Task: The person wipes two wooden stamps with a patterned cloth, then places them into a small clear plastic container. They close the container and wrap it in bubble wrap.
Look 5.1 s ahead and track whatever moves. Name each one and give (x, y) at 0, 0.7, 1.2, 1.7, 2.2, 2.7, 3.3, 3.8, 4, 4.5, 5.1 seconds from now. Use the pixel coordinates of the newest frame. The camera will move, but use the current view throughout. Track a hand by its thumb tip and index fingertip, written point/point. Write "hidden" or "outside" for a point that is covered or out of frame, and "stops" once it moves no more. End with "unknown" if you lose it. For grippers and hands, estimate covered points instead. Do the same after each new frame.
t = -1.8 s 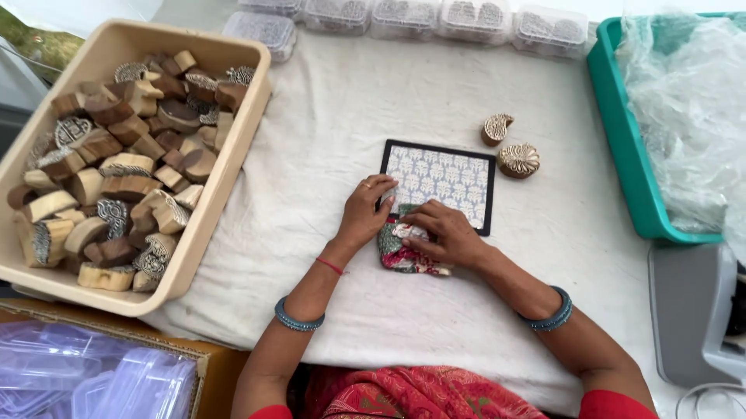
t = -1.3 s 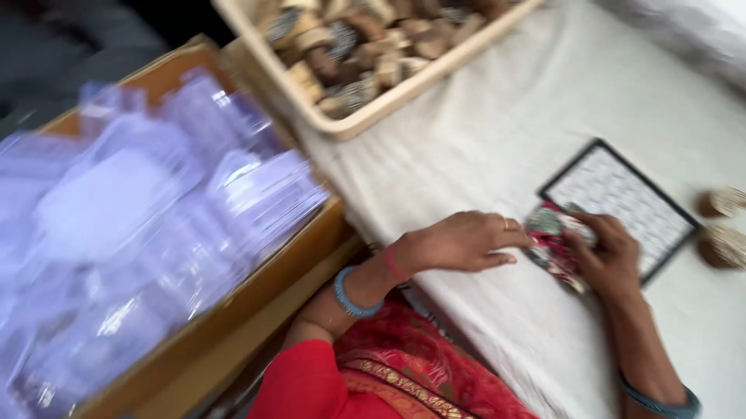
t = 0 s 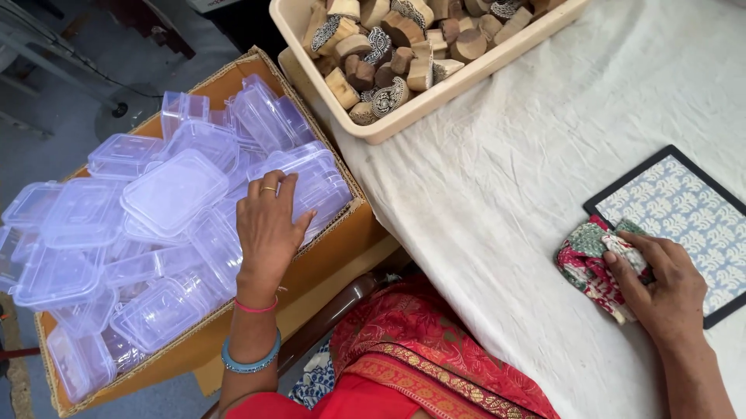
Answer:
patterned floral cloth: (597, 265) (596, 263) (596, 259) (602, 258) (606, 255) (606, 247) outside outside (735, 195) outside (727, 229)
clear plastic container with hinged lid: (301, 180) (324, 181) (310, 187) (269, 140) (318, 139) (641, 109) (702, 222) (670, 220) (651, 229) outside (698, 146)
left hand: (314, 215)/(294, 175) (314, 209)/(290, 164) (284, 165)/(270, 161) (186, 148)/(207, 167) (245, 142)/(263, 151) (586, 158)/(581, 154) (648, 219)/(665, 187) (612, 199)/(671, 155) (609, 196)/(681, 166) (626, 208)/(645, 139) (664, 142)/(688, 148)
right hand: (610, 257)/(625, 240) (609, 257)/(625, 237) (604, 251)/(618, 230) (612, 250)/(626, 230) (618, 245)/(634, 225) (608, 270)/(619, 237) outside outside outside outside (733, 237)/outside

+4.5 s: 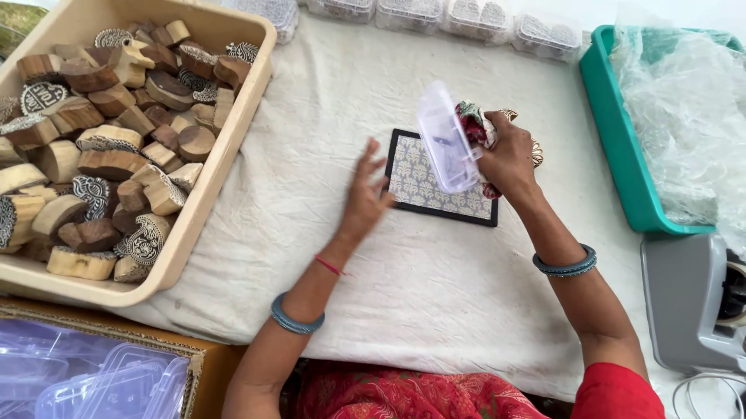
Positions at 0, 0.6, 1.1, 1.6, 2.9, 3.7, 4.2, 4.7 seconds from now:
patterned floral cloth: (476, 137) (455, 166) (416, 207) (433, 216) (420, 252) (428, 154) (459, 156) (444, 150)
clear plastic container with hinged lid: (446, 137) (399, 131) (407, 135) (423, 145) (430, 147) (438, 189) (439, 173) (452, 162)
left hand: (400, 190)/(373, 140) (384, 136)/(400, 128) (396, 145)/(420, 161) (411, 157)/(423, 154) (419, 159)/(430, 164) (438, 200)/(437, 177) (446, 178)/(449, 162) (438, 172)/(451, 156)
right hand: (473, 147)/(482, 116) (461, 168)/(467, 143) (407, 200)/(410, 191) (421, 181)/(445, 186) (420, 231)/(420, 217) (422, 178)/(423, 161) (458, 145)/(455, 122) (452, 175)/(443, 158)

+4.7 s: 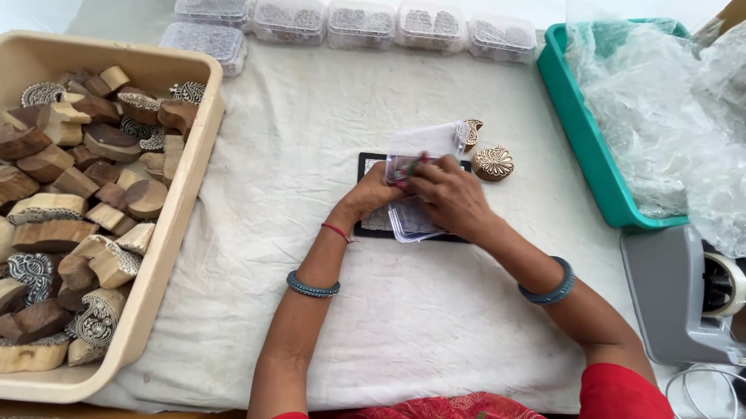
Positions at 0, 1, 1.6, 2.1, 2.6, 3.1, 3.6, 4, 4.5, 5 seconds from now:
patterned floral cloth: (413, 172) (416, 170) (428, 192) (409, 198) (389, 208) (444, 189) (435, 237) (405, 203) (444, 223) (433, 254)
clear plastic container with hinged lid: (422, 183) (417, 183) (416, 174) (405, 168) (404, 165) (416, 174) (394, 157) (383, 146) (400, 155) (448, 221)
left hand: (410, 194)/(421, 176) (415, 194)/(419, 180) (399, 154)/(414, 153) (383, 145)/(407, 137) (378, 142)/(401, 148) (399, 150)/(411, 165) (384, 147)/(401, 154) (339, 146)/(368, 147) (366, 141)/(384, 151) (439, 186)/(447, 163)
right hand: (424, 196)/(413, 181) (407, 155)/(403, 140) (426, 185)/(424, 175) (419, 187)/(411, 177) (401, 229)/(391, 221) (446, 198)/(436, 183) (447, 226)/(432, 218) (402, 223)/(397, 210) (467, 175)/(463, 161) (439, 184)/(428, 180)

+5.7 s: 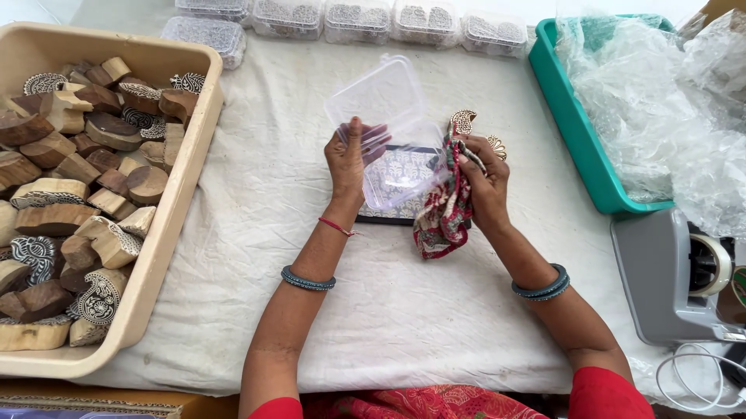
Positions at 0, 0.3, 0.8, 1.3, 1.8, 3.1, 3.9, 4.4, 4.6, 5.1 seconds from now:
patterned floral cloth: (445, 204) (443, 188) (431, 184) (419, 187) (458, 184) (483, 162) (435, 186) (550, 235) stops
clear plastic container with hinged lid: (388, 134) (401, 137) (400, 137) (405, 129) (434, 137) (419, 186) (409, 187) (419, 190) (417, 187) (410, 167)
left hand: (364, 122)/(376, 129) (372, 133)/(377, 136) (390, 154)/(386, 137) (392, 148)/(394, 130) (422, 157)/(431, 150) (390, 167)/(408, 146) (382, 166)/(386, 123) (390, 162)/(391, 154) (387, 162)/(389, 150) (374, 145)/(376, 144)
right hand: (460, 160)/(454, 143) (451, 155)/(467, 130) (429, 180)/(431, 162) (411, 200)/(405, 189) (476, 149)/(479, 131) (496, 143)/(511, 126) (430, 170)/(434, 160) (510, 214)/(519, 179) (457, 170)/(462, 161) (494, 160)/(501, 127)

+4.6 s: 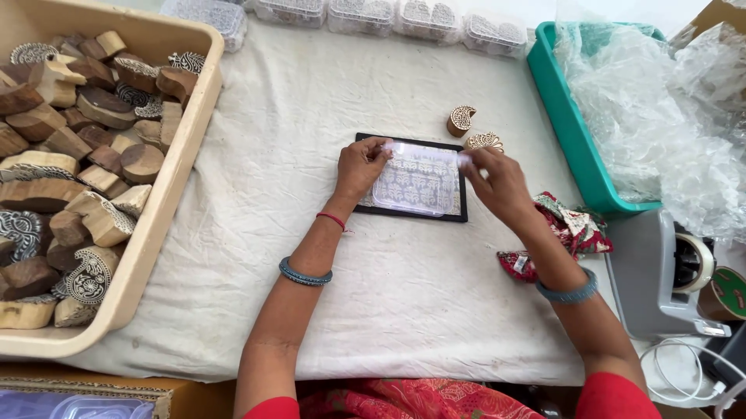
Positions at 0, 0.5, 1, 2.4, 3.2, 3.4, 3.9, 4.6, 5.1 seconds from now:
clear plastic container with hinged lid: (417, 180) (410, 160) (410, 164) (409, 166) (412, 164) (413, 164) (414, 163) (411, 161) (408, 169)
round floral wooden stamp: (484, 145) (484, 145) (486, 145) (413, 176) (418, 179) stops
paisley wooden stamp: (460, 120) (460, 120) (460, 120) (460, 120) (460, 120) (458, 120) (481, 125) (387, 174) (386, 178)
left hand: (388, 154)/(391, 143) (376, 137)/(378, 136) (377, 140)/(377, 138) (378, 142)/(378, 140) (379, 140)/(378, 139) (380, 141)/(377, 141) (381, 142)/(378, 142) (378, 140)/(376, 143) (373, 164)/(361, 174)
right hand: (458, 164)/(463, 156) (493, 157)/(501, 124) (484, 172)/(487, 127) (417, 196)/(414, 162) (466, 135)/(473, 112) (452, 138)/(469, 100) (466, 140)/(485, 104) (383, 193)/(384, 157) (440, 189)/(447, 160)

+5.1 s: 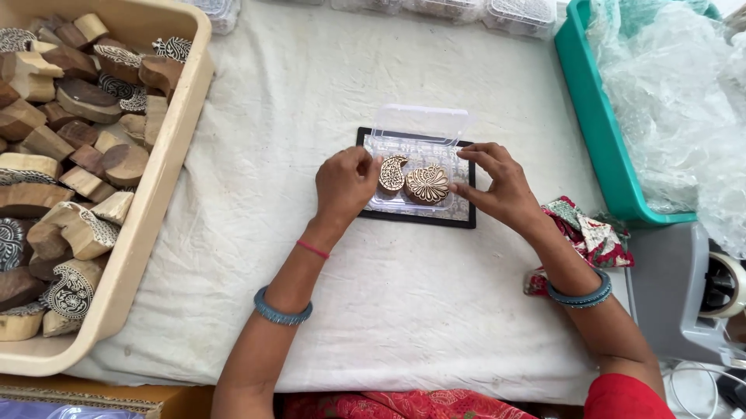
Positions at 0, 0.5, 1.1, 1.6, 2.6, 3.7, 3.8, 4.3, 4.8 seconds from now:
left hand: (377, 159)/(365, 170) (396, 196)/(394, 161) (397, 196)/(389, 162) (396, 198)/(389, 164) (399, 201)/(390, 170) (369, 151)/(354, 108) (374, 153)/(360, 107) (396, 196)/(385, 163) (402, 218)/(384, 149)
right hand: (450, 191)/(459, 157) (435, 205)/(447, 165) (443, 196)/(433, 167) (426, 207)/(441, 165) (425, 209)/(445, 169) (478, 141)/(478, 104) (491, 137)/(461, 133) (443, 196)/(442, 159) (441, 219)/(434, 151)

